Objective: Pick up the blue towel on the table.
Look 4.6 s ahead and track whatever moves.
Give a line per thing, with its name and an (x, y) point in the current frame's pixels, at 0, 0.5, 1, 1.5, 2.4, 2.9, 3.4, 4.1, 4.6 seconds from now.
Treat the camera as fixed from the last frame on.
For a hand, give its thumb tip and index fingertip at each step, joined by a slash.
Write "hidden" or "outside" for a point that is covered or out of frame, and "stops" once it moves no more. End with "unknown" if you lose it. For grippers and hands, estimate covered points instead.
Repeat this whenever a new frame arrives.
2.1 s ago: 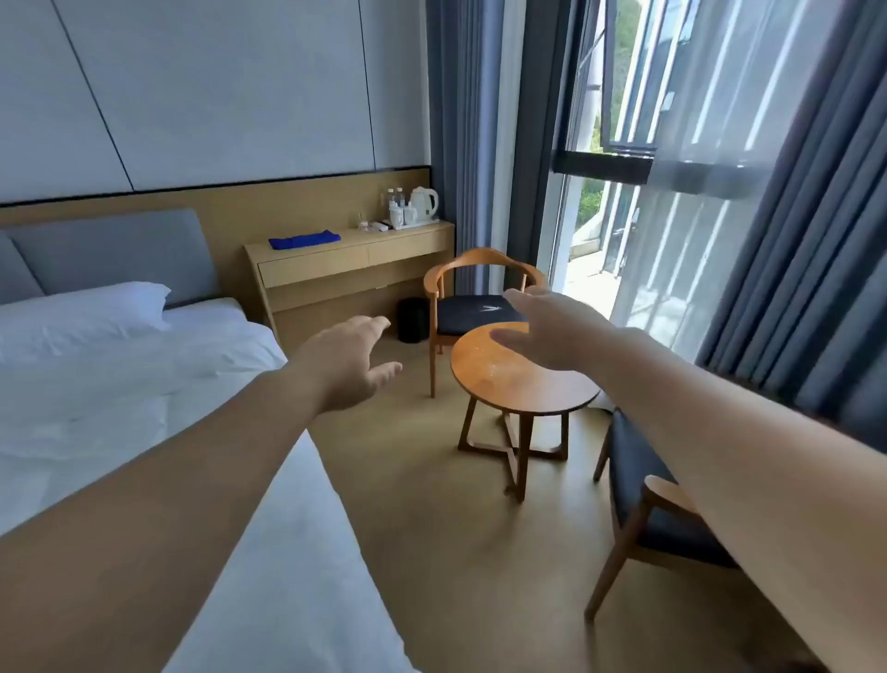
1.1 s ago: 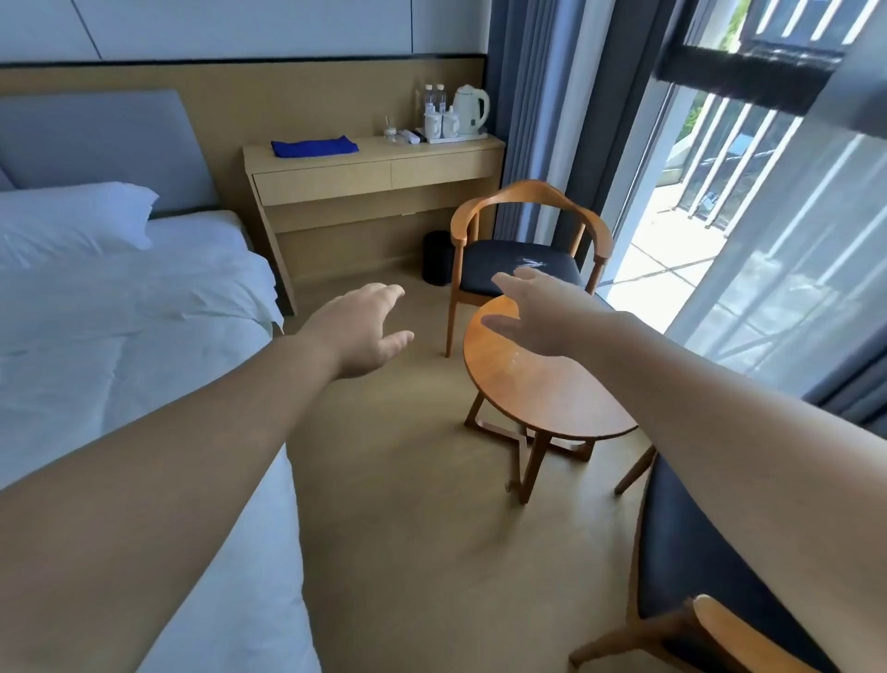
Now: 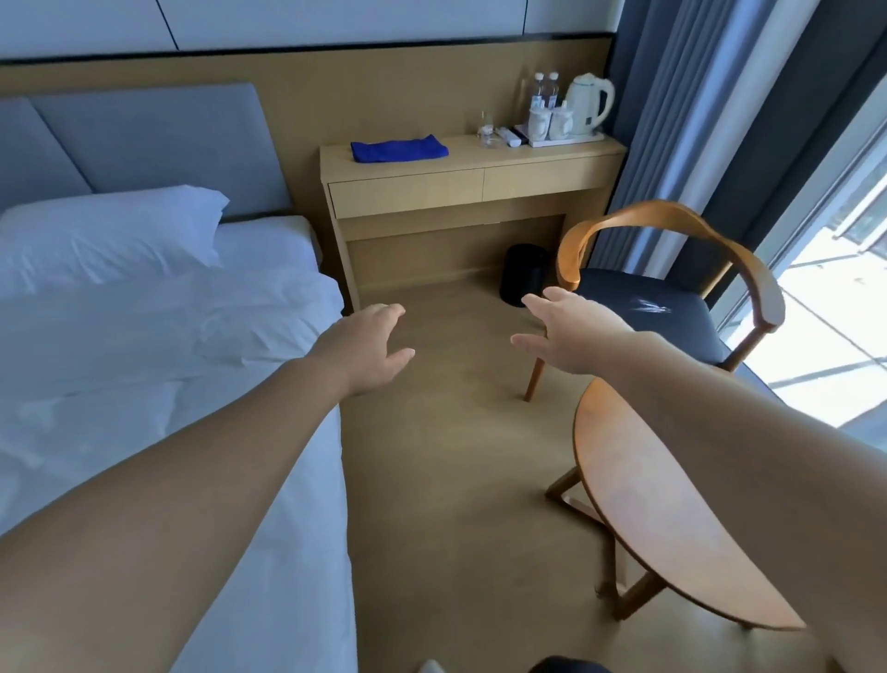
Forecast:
left hand: (413, 342)/(400, 299) (425, 255)/(412, 228) (437, 196)/(424, 176) (408, 176)/(399, 160) (383, 144)/(377, 131) (388, 137)/(380, 128) (377, 136)/(375, 129) (391, 142)/(393, 139) (399, 134)/(391, 132)
right hand: (507, 333)/(521, 293) (498, 248)/(504, 218) (502, 191)/(504, 168) (462, 166)/(467, 150) (425, 136)/(430, 126) (424, 128)/(426, 121) (409, 135)/(414, 131) (406, 162)/(409, 159) (416, 150)/(417, 151)

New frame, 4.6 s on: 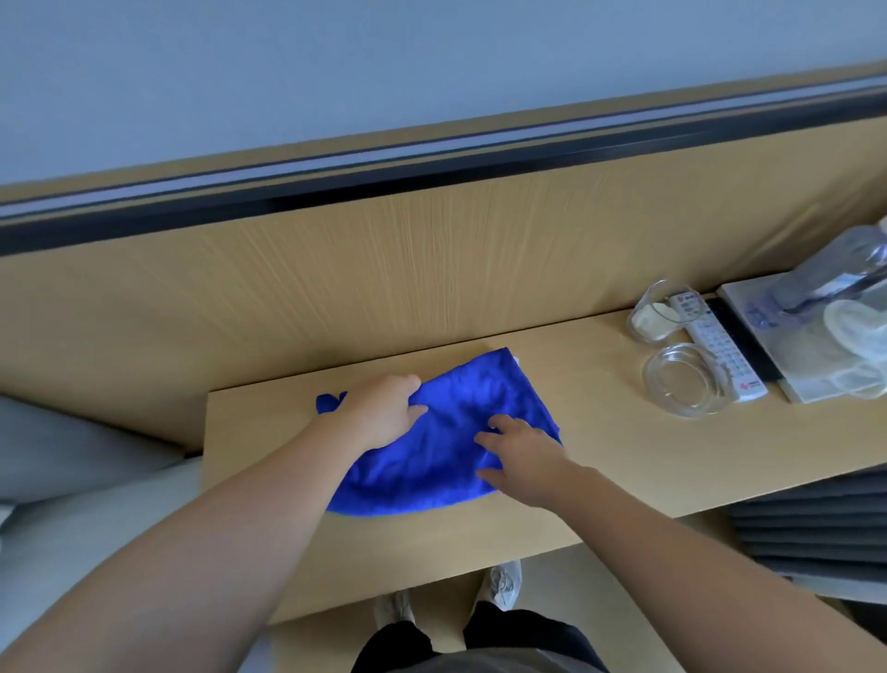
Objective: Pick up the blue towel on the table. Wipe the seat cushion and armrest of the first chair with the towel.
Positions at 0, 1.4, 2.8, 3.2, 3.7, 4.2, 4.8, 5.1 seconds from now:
blue towel: (443, 437) outside outside outside outside outside outside outside
left hand: (424, 402)/(401, 408) outside outside outside outside outside outside outside
right hand: (478, 466)/(474, 430) outside outside outside outside outside outside outside

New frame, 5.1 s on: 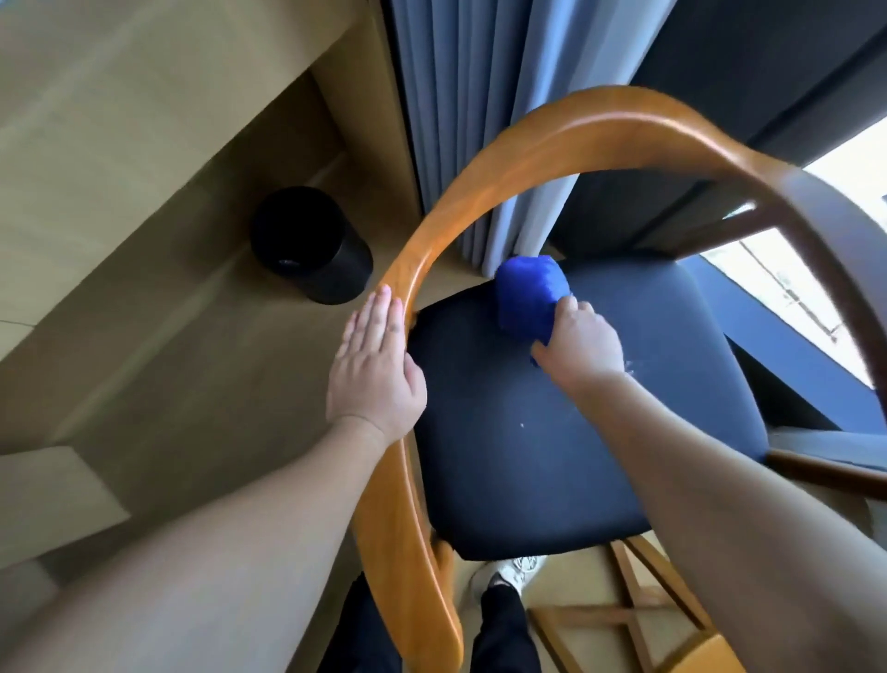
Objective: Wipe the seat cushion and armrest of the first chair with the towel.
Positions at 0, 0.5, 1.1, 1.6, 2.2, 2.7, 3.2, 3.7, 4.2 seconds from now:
blue towel: (532, 298) (506, 336) (480, 311) (460, 327) (443, 395) (482, 298) (500, 353) (502, 449) (497, 441)
left hand: (408, 352)/(394, 296) (405, 357)/(392, 298) (404, 359)/(394, 300) (398, 353)/(395, 301) (397, 353)/(394, 301) (398, 354)/(395, 301) (399, 353)/(396, 300) (401, 362)/(393, 310) (399, 479)/(387, 420)
right hand: (537, 347)/(562, 322) (481, 395)/(499, 294) (466, 334)/(478, 284) (427, 353)/(437, 305) (436, 437)/(410, 398) (482, 330)/(475, 288) (491, 392)/(490, 356) (493, 498)/(493, 451) (494, 484)/(488, 442)

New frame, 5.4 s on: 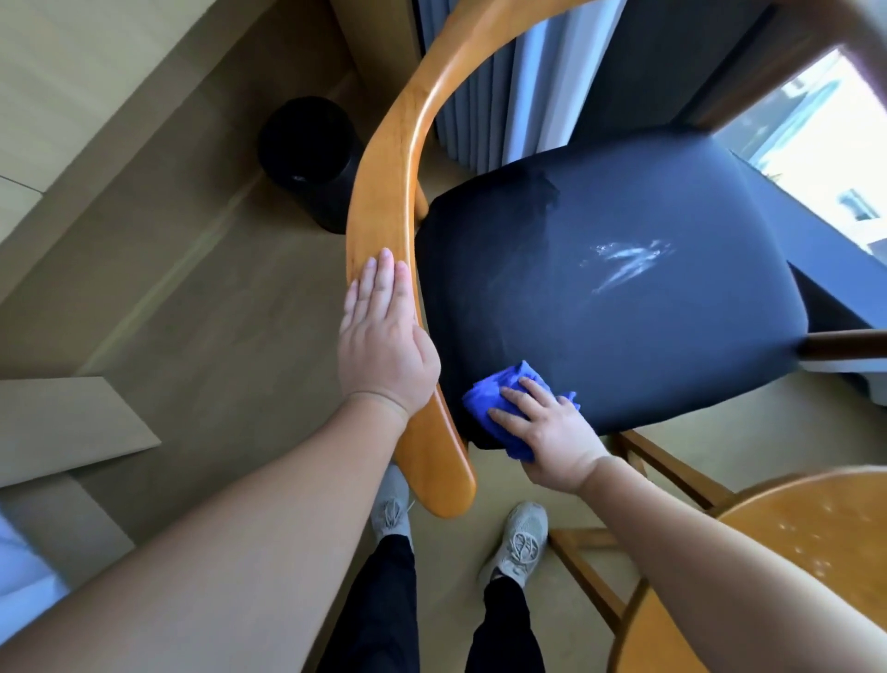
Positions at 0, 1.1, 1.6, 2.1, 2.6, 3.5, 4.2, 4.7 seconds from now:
blue towel: (513, 405) (556, 419) (570, 375) (584, 274) (568, 189) (551, 178) (599, 408) (615, 330)
left hand: (409, 312)/(397, 259) (439, 335)/(453, 300) (439, 315)/(455, 277) (470, 117)/(495, 101) (483, 115)/(458, 110) (483, 113)/(457, 108) (494, 107)/(459, 108) (491, 112)/(457, 110)
right hand: (528, 467)/(498, 421) (538, 464)/(542, 417) (548, 414)/(566, 367) (560, 309)/(575, 272) (527, 211)/(559, 181) (510, 194)/(535, 169) (550, 419)/(598, 401) (566, 350)/(616, 331)

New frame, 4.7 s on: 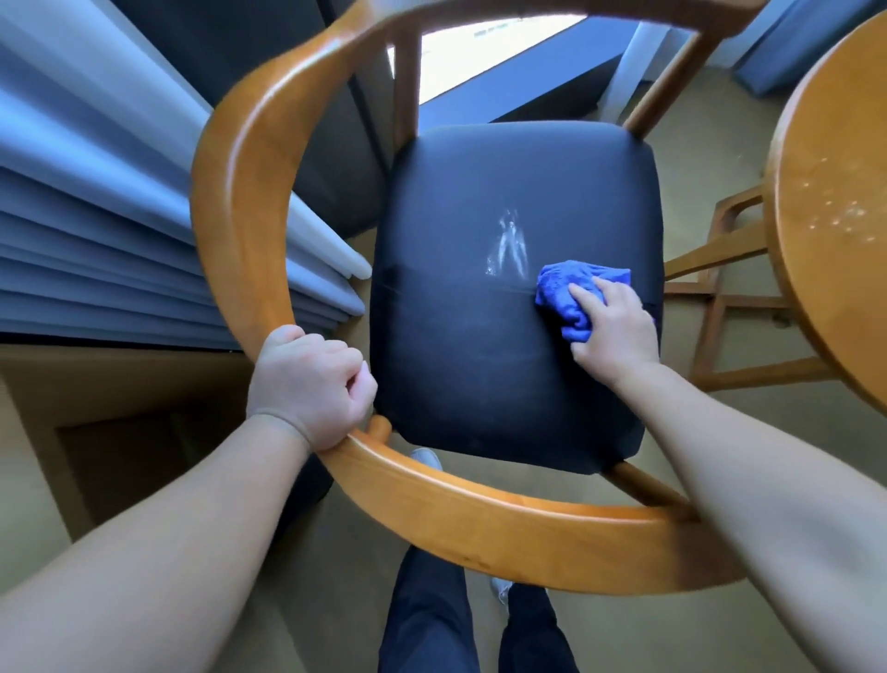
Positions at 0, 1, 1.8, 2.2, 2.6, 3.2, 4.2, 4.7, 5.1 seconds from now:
blue towel: (578, 294) (477, 256) (399, 243) (398, 186) (434, 129) (426, 200) (450, 253) (577, 249) (580, 249)
left hand: (359, 354)/(340, 386) (329, 65)/(329, 22) outside outside outside outside outside (473, 5)/outside outside
right hand: (580, 345)/(578, 293) (483, 322)/(474, 265) (399, 295)/(393, 267) (409, 198)/(404, 188) (442, 144)/(440, 120) (421, 249)/(423, 225) (468, 288)/(453, 261) (573, 293)/(576, 256) (576, 286)/(578, 250)

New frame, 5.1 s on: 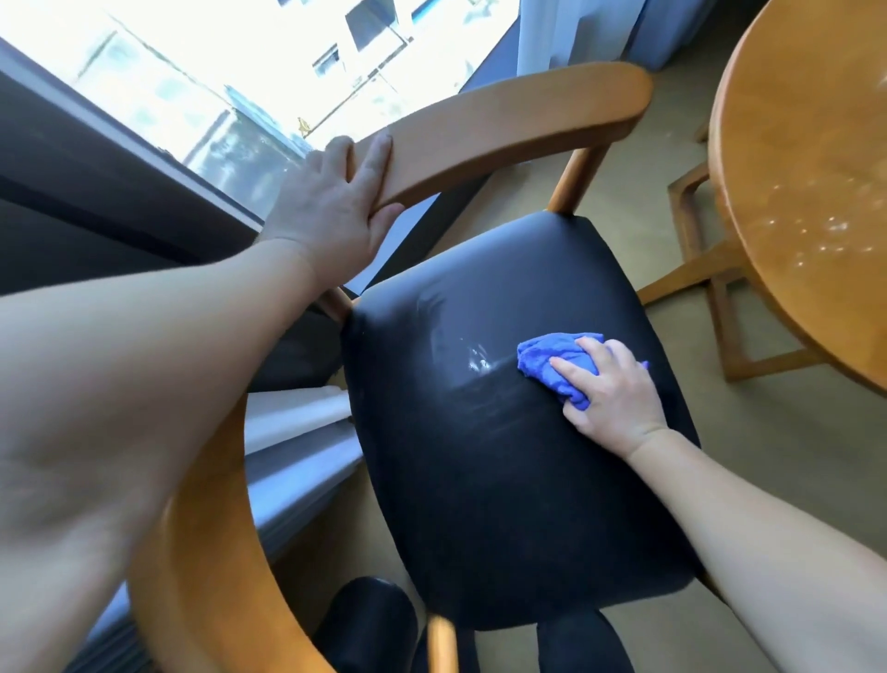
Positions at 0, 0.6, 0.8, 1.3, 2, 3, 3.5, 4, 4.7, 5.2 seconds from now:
blue towel: (564, 362) (429, 371) (476, 344) (553, 299) (391, 323) (424, 271) (589, 254) (627, 307) (615, 322) (570, 358)
right hand: (578, 403)/(562, 366) (457, 416)/(431, 390) (504, 390)/(480, 360) (553, 346)/(544, 305) (418, 369)/(396, 343) (434, 306)/(420, 274) (581, 273)/(589, 235) (614, 322)/(622, 291) (607, 353)/(624, 311) (582, 422)/(562, 368)

